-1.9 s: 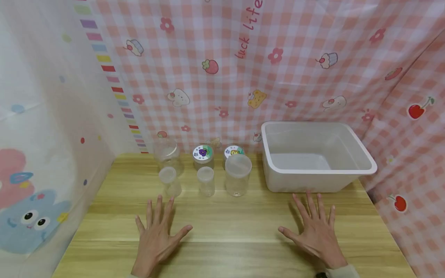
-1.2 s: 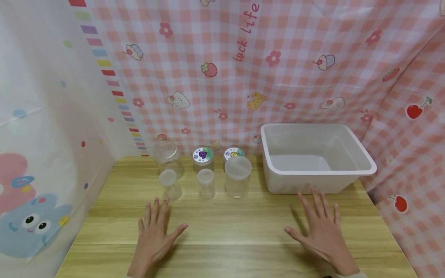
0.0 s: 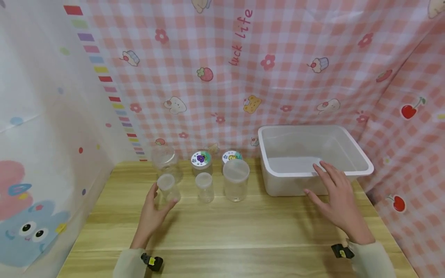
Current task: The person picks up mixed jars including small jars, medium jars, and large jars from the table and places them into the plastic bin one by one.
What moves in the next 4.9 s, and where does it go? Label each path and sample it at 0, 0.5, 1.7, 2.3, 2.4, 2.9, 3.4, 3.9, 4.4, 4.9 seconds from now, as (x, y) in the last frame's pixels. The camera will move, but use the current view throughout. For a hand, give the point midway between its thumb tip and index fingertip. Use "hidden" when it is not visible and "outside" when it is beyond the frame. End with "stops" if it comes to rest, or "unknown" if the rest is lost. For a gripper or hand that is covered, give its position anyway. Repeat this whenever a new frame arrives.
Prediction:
small clear plastic jar: (169, 189) (169, 189) (173, 188) (175, 181) (175, 179) (180, 167) (190, 156) (205, 147) (228, 143) (250, 143)
left hand: (167, 187) (169, 185) (173, 184) (176, 175) (176, 173) (181, 162) (190, 152) (205, 143) (227, 139) (248, 137)

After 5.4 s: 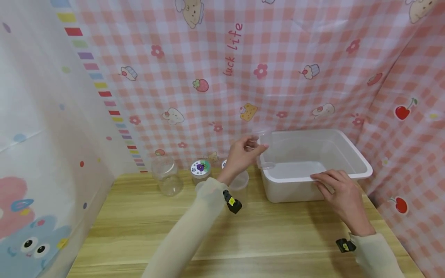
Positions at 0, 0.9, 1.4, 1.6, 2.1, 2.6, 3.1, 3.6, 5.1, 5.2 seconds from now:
small clear plastic jar: (264, 151) (270, 158) (290, 169) stops
small clear plastic jar: (201, 188) (201, 188) (201, 188) (201, 188) (201, 188) (201, 188) (201, 188) (206, 195) (207, 183) (206, 179)
left hand: (260, 142) (263, 146) (253, 140) (248, 140) (230, 148) (212, 162) (204, 175) (205, 188) (207, 175) (207, 171)

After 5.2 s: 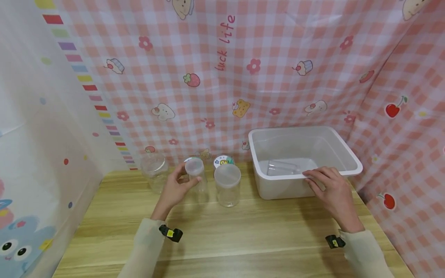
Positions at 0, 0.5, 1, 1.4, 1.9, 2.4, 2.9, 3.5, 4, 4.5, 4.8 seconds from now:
small clear plastic jar: (197, 178) (197, 157) (215, 147) (239, 147) (259, 146) (264, 156) (273, 169) stops
left hand: (198, 169) (198, 149) (216, 139) (237, 138) (255, 135) (257, 136) (245, 136) (231, 149) (223, 160) (222, 173) (225, 178)

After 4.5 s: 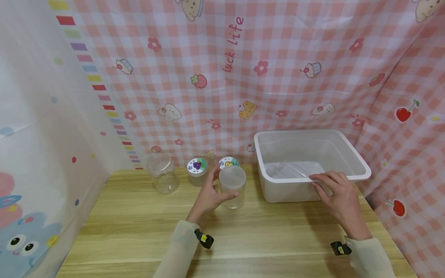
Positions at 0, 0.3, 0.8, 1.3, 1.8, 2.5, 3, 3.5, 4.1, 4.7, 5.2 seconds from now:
medium clear jar with frosted lid: (232, 187) (232, 187) (233, 186) (234, 184) (237, 178) (241, 169) (245, 163) (249, 158) (265, 150) (274, 146) (279, 154)
left hand: (227, 175) (229, 180) (230, 179) (231, 175) (233, 169) (236, 160) (240, 151) (244, 145) (257, 138) (266, 131) (259, 133)

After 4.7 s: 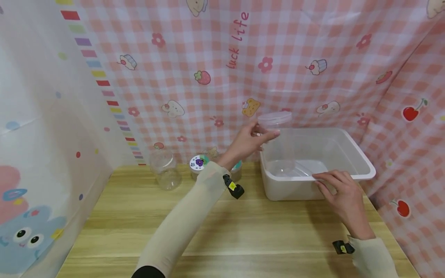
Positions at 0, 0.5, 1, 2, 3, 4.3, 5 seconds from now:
medium clear jar with frosted lid: (277, 144) (282, 152) (303, 164) stops
left hand: (270, 129) (262, 131) (256, 128) (230, 140) (190, 145) (165, 160) (165, 164)

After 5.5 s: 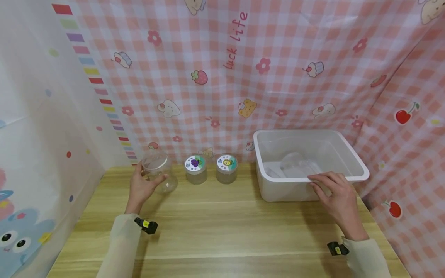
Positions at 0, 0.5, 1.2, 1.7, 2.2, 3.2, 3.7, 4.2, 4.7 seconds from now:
large clear plastic jar: (159, 171) (161, 168) (166, 165) (174, 161) (184, 159) (210, 154) (222, 150) (237, 144) (252, 144)
left hand: (159, 165) (160, 162) (165, 156) (174, 154) (183, 152) (207, 146) (219, 141) (232, 137) (246, 135)

